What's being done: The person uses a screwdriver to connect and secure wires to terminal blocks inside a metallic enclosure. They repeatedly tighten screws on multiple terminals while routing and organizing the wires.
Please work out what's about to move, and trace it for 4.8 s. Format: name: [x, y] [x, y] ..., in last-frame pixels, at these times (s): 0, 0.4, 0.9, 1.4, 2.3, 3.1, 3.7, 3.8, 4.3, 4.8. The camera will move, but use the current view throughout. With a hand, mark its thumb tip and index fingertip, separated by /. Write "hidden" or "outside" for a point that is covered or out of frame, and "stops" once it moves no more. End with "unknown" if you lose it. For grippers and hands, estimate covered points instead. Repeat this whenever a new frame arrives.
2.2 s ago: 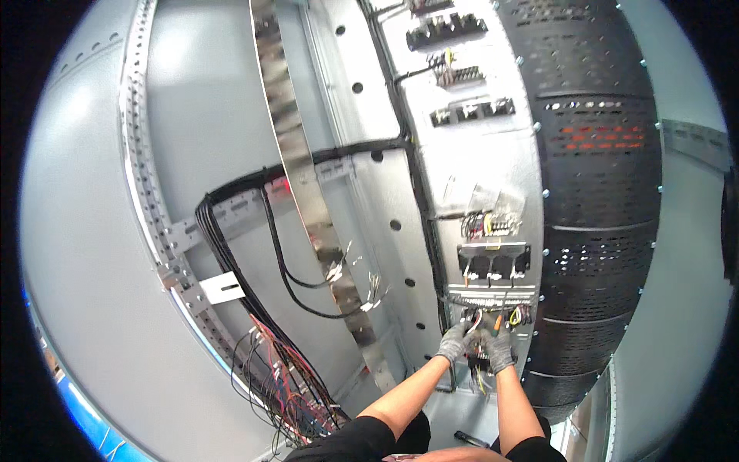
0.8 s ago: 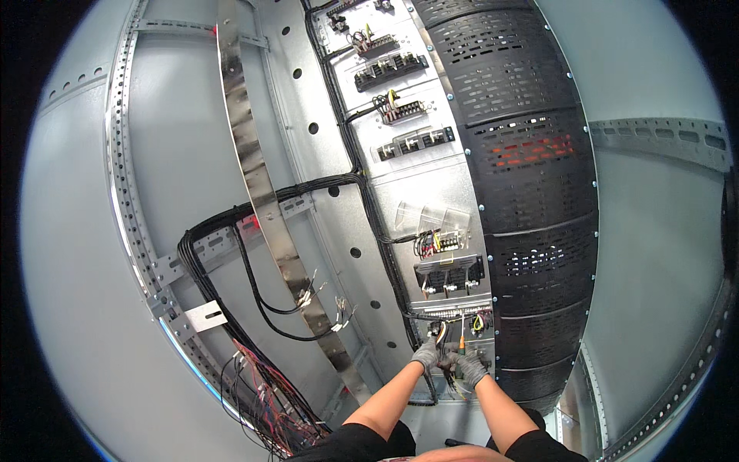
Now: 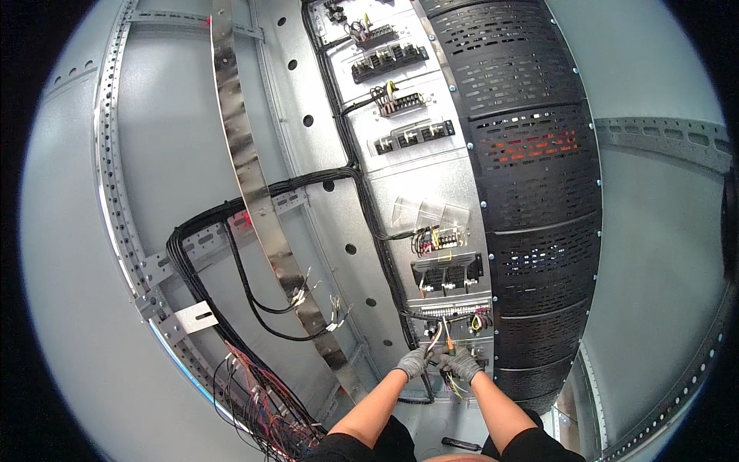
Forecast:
screwdriver with green and orange handle: [450, 343] [460, 341] [476, 347] [492, 370] [480, 441] [470, 294] [408, 62] [397, 41] [393, 2] outside
left hand: [432, 353]/[431, 348] [433, 355]/[429, 345] [415, 334]/[414, 330] [367, 231]/[364, 222] [342, 179]/[337, 164] [355, 212]/[350, 198] outside outside outside outside
right hand: [441, 358]/[438, 355] [449, 350]/[451, 349] [465, 355]/[468, 350] [484, 377]/[487, 371] [476, 445]/[476, 444] [473, 291]/[476, 282] [397, 66]/[407, 66] [385, 45]/[398, 45] [386, 6]/[400, 6] [395, 4]/[407, 1]

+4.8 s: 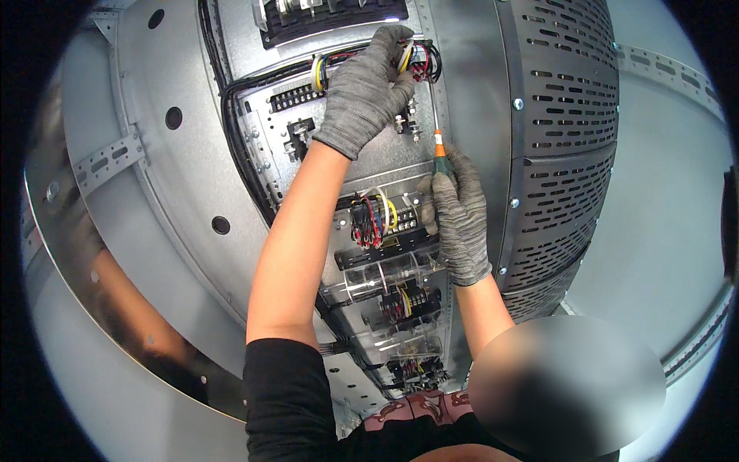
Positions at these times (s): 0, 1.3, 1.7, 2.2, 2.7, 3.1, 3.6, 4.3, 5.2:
left hand: [404, 75]/[402, 38] [410, 79]/[407, 47] [412, 79]/[408, 47] [406, 83]/[406, 47] [409, 87]/[407, 50] [411, 85]/[409, 48] [406, 83]/[396, 47] [396, 76]/[381, 44] [412, 71]/[403, 42]
right hand: [436, 177]/[440, 148] [449, 175]/[451, 150] [459, 173]/[457, 151] [442, 183]/[441, 162] [449, 166]/[443, 145] [455, 168]/[446, 148] [442, 184]/[438, 165] [437, 177]/[433, 160] [446, 166]/[446, 150]

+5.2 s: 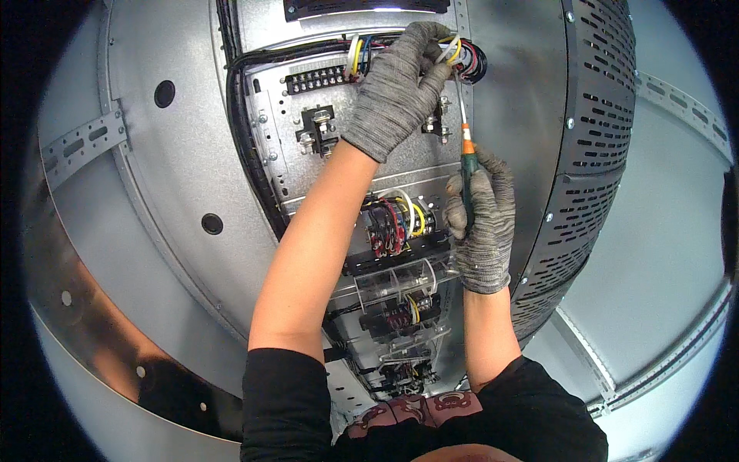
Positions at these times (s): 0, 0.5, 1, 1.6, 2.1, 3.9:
screwdriver with green and orange handle: [468, 143] [491, 142] [497, 153] [515, 214] [546, 225] [450, 413]
left hand: [450, 69]/[444, 36] [444, 63]/[444, 36] [454, 74]/[445, 40] [461, 78]/[436, 58] [470, 63]/[427, 48] [364, 354]/[342, 350]
right hand: [479, 173]/[475, 155] [503, 174]/[496, 150] [505, 186]/[500, 164] [530, 252]/[517, 218] [566, 263]/[545, 223] [453, 418]/[456, 411]

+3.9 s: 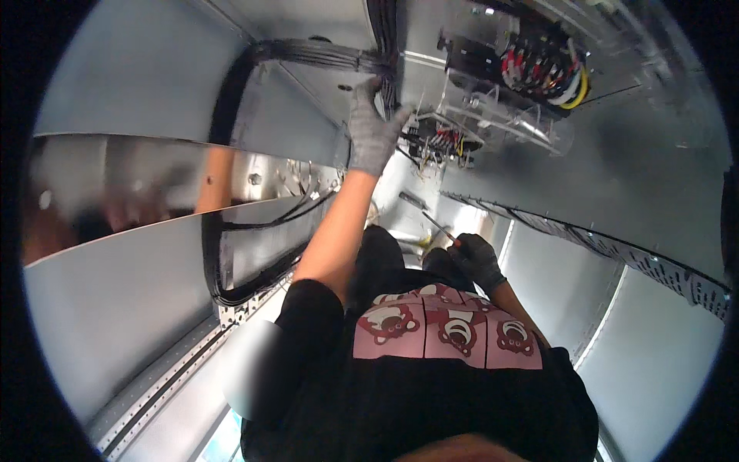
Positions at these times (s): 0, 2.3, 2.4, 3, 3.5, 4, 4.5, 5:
screwdriver with green and orange handle: [455, 241] [438, 223] [433, 218] [417, 231] [408, 217] [406, 224] [406, 225] [425, 213]
left hand: [405, 102]/[376, 82] [385, 116]/[354, 103] [407, 157]/[392, 144] [399, 176]/[399, 170] [430, 155]/[430, 139] stops
right hand: [454, 251]/[461, 244] [440, 229]/[444, 224] [436, 222]/[439, 217] [414, 231]/[420, 228] [405, 219]/[411, 217] [404, 224]/[411, 224] [404, 225]/[411, 226] [430, 222]/[430, 215]

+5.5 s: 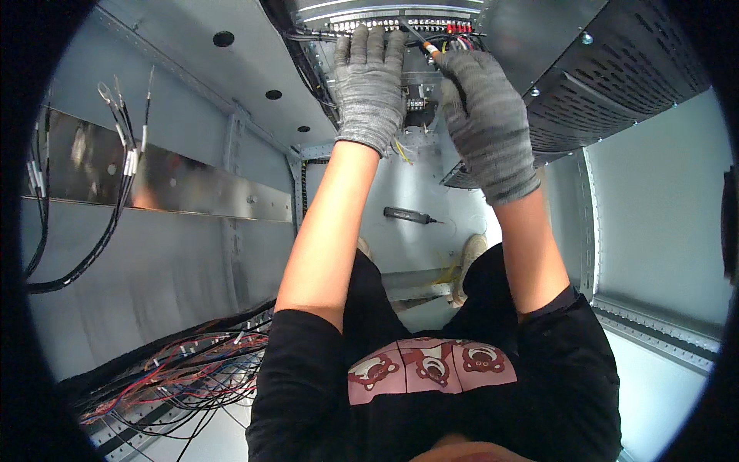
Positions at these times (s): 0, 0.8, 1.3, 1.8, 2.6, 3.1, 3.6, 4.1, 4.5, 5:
screwdriver with green and orange handle: [434, 53] [423, 50] [448, 27] [387, 143] [450, 41] [468, 54] [449, 73] [436, 73] [430, 66] [418, 69]
yellow, white and black wires with red tips: [400, 78] [400, 78] [400, 78] [400, 78] [402, 52] [402, 61] [412, 70] hidden hidden hidden
black wrapped cable bundle: [398, 31] [398, 31] [398, 31] [398, 31] [398, 31] [402, 24] [412, 49] [407, 54] [403, 59] [399, 58]
left hand: [396, 81]/[397, 31] [397, 85]/[395, 34] [361, 72]/[367, 40] [392, 47]/[380, 49] [390, 11]/[382, 21] [336, 19]/[359, 19] [341, 24]/[359, 30] [354, 27]/[360, 28] [349, 40]/[355, 41] [337, 63]/[319, 56]
right hand: [452, 83]/[446, 60] [439, 76]/[435, 58] [481, 70]/[475, 39] [397, 191]/[395, 135] [411, 43]/[424, 19] [431, 56]/[431, 44] [416, 74]/[414, 75] [399, 81]/[395, 64] [398, 60]/[394, 50] [384, 56]/[374, 61]

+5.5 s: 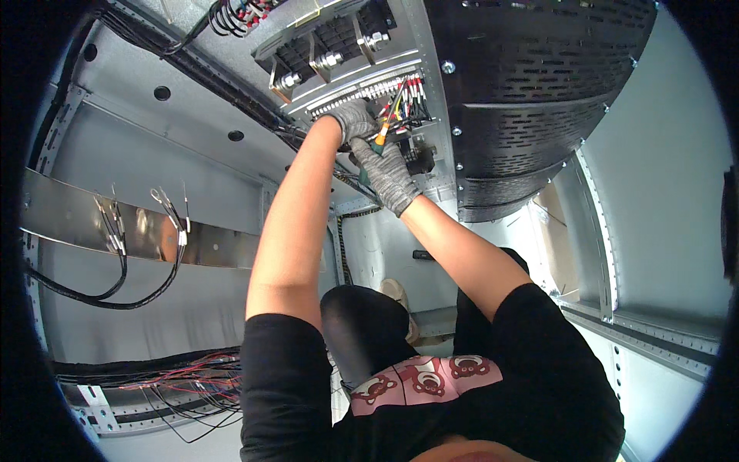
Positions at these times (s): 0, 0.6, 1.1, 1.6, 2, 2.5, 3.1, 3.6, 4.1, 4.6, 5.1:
screwdriver with green and orange handle: [381, 139] [388, 137] [423, 135] [406, 130] [407, 129] [414, 131] [424, 153] [406, 135] [398, 119] [397, 116] [391, 115]
yellow, white and black wires with red tips: [382, 112] [386, 104] [371, 91] [374, 95] [377, 102] [380, 106] [385, 107] [368, 144] [371, 140] [371, 142] [368, 135]
black wrapped cable bundle: [360, 136] [372, 137] [366, 138] [365, 134] [368, 133] [358, 135] [361, 129] [351, 123] stops
left hand: [367, 127]/[365, 123] [380, 120]/[379, 103] [372, 96]/[366, 86] [369, 102]/[372, 92] [364, 106]/[352, 95] [320, 131]/[313, 125] [347, 125]/[357, 125] [348, 140]/[352, 133] [358, 130]/[356, 134] [356, 133]/[353, 132] [352, 135]/[351, 131]
right hand: [352, 140]/[353, 136] [360, 142]/[361, 138] [387, 140]/[391, 140] [381, 138]/[392, 112] [379, 138]/[385, 113] [386, 136]/[391, 125] [394, 157]/[394, 153] [379, 146]/[379, 138] [368, 135]/[372, 129] stops

